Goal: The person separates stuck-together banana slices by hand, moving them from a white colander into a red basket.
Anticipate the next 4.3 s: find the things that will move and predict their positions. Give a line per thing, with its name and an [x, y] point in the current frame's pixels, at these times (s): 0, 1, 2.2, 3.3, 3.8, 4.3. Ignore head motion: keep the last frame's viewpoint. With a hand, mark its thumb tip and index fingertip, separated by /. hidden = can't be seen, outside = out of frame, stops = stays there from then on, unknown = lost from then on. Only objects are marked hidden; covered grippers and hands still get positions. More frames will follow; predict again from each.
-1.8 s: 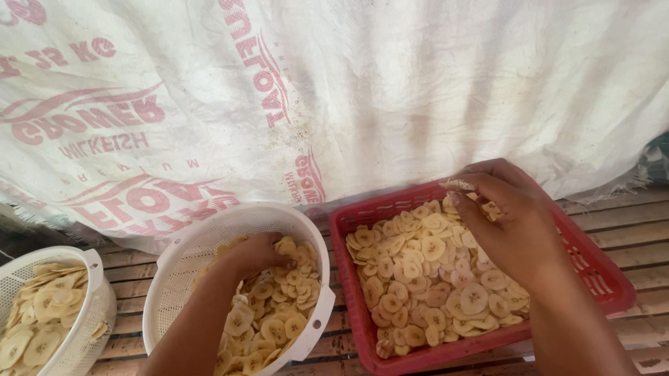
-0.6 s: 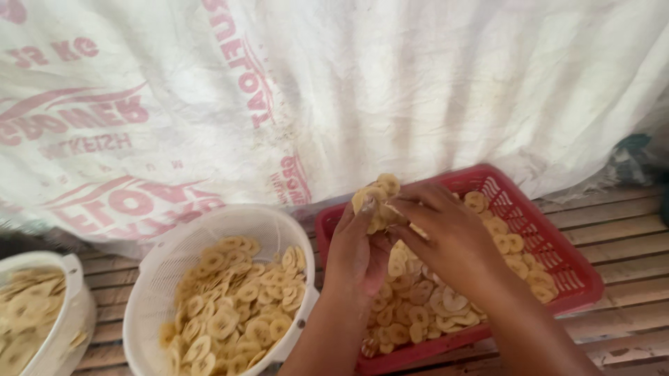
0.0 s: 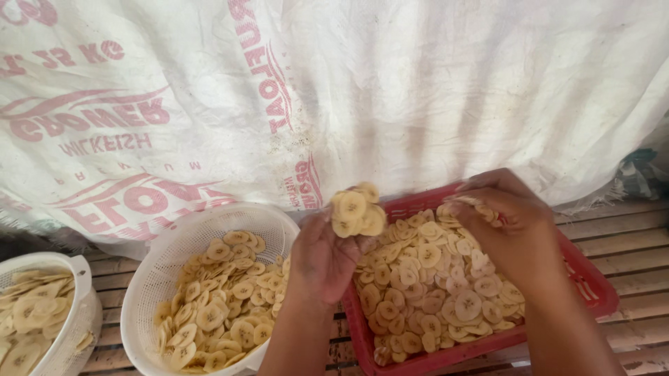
clump of banana slices: [358, 211] [391, 234] [388, 237] [377, 231] stops
left hand: [328, 202]/[360, 190] [363, 226]/[391, 221] [377, 234]/[390, 217] [370, 229]/[379, 210] stops
right hand: [451, 209]/[447, 196] [413, 210]/[412, 204] [415, 217]/[416, 207] [425, 202]/[429, 210] [405, 225]/[407, 191] [435, 196]/[435, 192]

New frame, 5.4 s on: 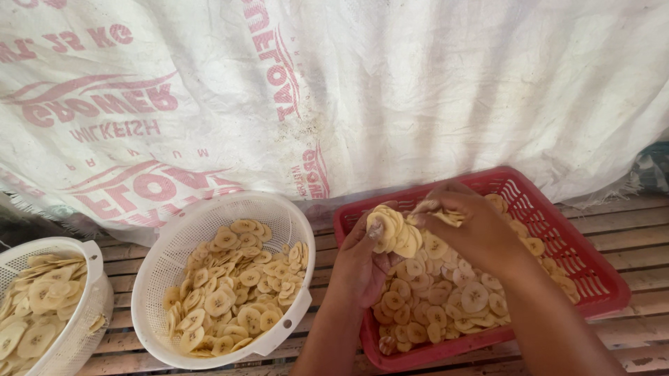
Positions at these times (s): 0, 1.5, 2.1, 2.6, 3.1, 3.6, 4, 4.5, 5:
clump of banana slices: [394, 231] [401, 247] [406, 235] [408, 238] [398, 234] [395, 236] [397, 236] [394, 234] [390, 234]
left hand: [377, 222]/[393, 208] [390, 236]/[407, 218] [397, 249]/[402, 209] [402, 247]/[395, 209] [394, 236]/[394, 210] [394, 235]/[394, 216] [384, 231]/[391, 214] [393, 234]/[388, 206] [392, 233]/[390, 209]
right hand: [418, 218]/[420, 215] [405, 245]/[392, 227] [413, 236]/[417, 219] [434, 220]/[442, 210] [408, 238]/[403, 223] [407, 246]/[403, 220] [438, 210]/[435, 193] [406, 239]/[399, 219] [404, 242]/[396, 217]

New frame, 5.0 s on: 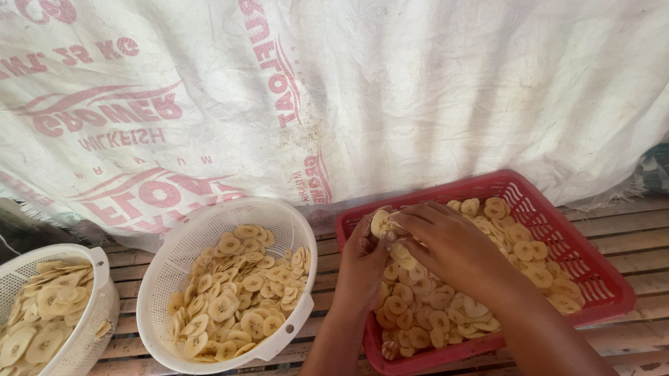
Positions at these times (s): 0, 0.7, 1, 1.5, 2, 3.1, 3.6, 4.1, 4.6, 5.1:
clump of banana slices: [390, 234] [396, 232] [397, 233] [394, 229] [391, 234] [401, 242] [411, 247] [401, 242] [406, 226] [387, 233]
left hand: [391, 232]/[390, 209] [396, 237]/[387, 204] [406, 246]/[391, 205] [395, 234]/[389, 209] [401, 243]/[394, 211] [408, 247]/[396, 209] [413, 255]/[406, 213] [403, 237]/[407, 230] [396, 236]/[401, 223] [383, 231]/[388, 222]
right hand: [404, 242]/[396, 217] [415, 222]/[414, 208] [417, 225]/[411, 214] [427, 213]/[423, 206] [407, 225]/[402, 212] [452, 192]/[451, 191] [420, 219]/[417, 220] [405, 227]/[406, 228] [419, 214]/[414, 207] [405, 233]/[404, 196]

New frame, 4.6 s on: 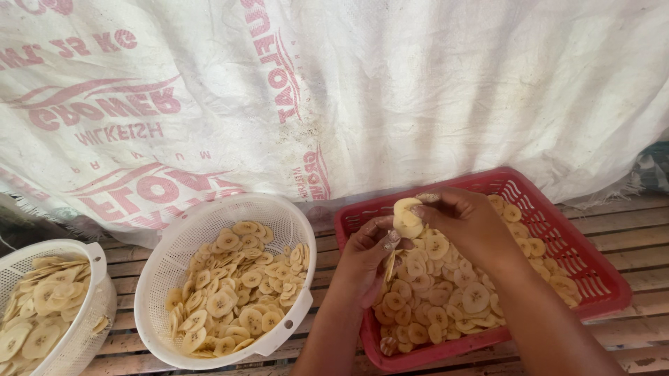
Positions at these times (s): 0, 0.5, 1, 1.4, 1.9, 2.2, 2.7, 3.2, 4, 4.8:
clump of banana slices: [403, 225] [384, 232] [390, 229] [394, 228] [392, 222] [389, 238] [384, 245] [387, 217] [389, 222] [393, 220]
left hand: [394, 234]/[398, 221] [381, 230]/[386, 221] [385, 230]/[386, 224] [386, 231]/[387, 222] [393, 232]/[393, 223] [400, 242]/[396, 236] [371, 228]/[382, 211] [382, 231]/[376, 198] [373, 233]/[363, 196] [382, 231]/[365, 197]
right hand: [416, 213]/[411, 205] [402, 232]/[402, 194] [404, 223]/[400, 210] [452, 185]/[443, 178] [418, 215]/[411, 200] [464, 179]/[462, 168] [414, 222]/[407, 205] [396, 237]/[385, 211] [437, 204]/[433, 190] [424, 206]/[416, 198]

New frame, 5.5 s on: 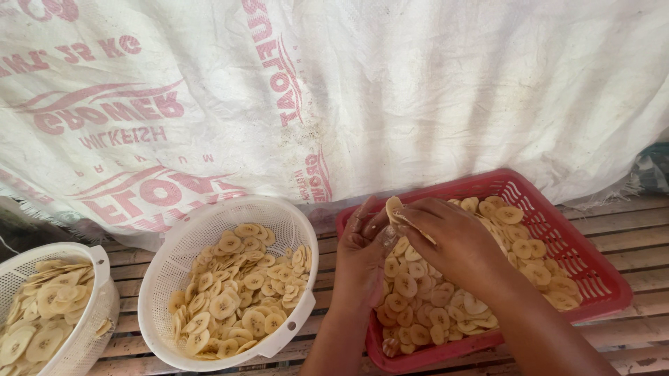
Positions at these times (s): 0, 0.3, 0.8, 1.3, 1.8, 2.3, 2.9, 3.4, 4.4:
clump of banana slices: [395, 212] [395, 223] [428, 221] hidden hidden hidden hidden hidden hidden
clump of banana slices: hidden hidden hidden hidden [245, 241] [266, 206] [398, 190] [394, 201] [397, 200]
left hand: [388, 229]/[375, 200] [390, 231]/[377, 202] [404, 238]/[385, 208] [251, 260]/[263, 240] [243, 243]/[248, 227] [256, 205]/[265, 195] [395, 197]/[397, 180] [383, 203]/[391, 188] [411, 210]/[409, 194]
right hand: [402, 231]/[398, 209] [449, 192]/[442, 179] [427, 213]/[421, 206] [458, 189]/[453, 186] [455, 191]/[451, 190] [436, 206]/[431, 200] [415, 221]/[427, 194] [452, 197]/[444, 190] [420, 219]/[421, 193]

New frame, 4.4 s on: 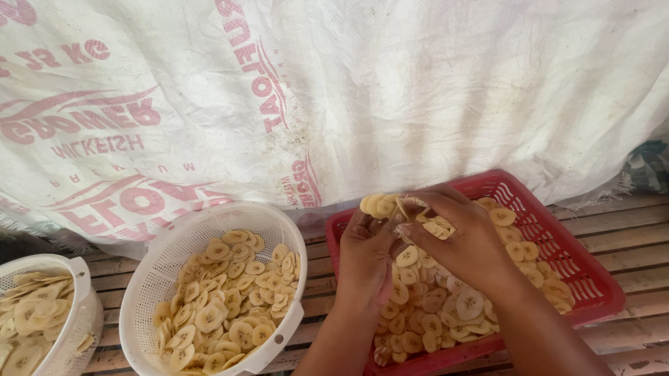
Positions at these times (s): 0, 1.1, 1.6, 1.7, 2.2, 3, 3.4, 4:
clump of banana slices: [384, 207] [393, 213] [395, 210] [394, 211] [397, 209] [372, 196] [372, 198] [402, 210]
left hand: [398, 217]/[396, 199] [390, 220]/[394, 200] [399, 223]/[403, 205] [403, 225]/[406, 205] [399, 221]/[404, 206] [370, 206]/[381, 191] [365, 205]/[378, 192] [401, 221]/[414, 208]
right hand: [407, 226]/[407, 199] [426, 218]/[431, 214] [427, 213]/[424, 198] [416, 225]/[415, 201] [449, 199]/[444, 184] [405, 227]/[403, 199] [432, 218]/[429, 213] [414, 220]/[417, 199]

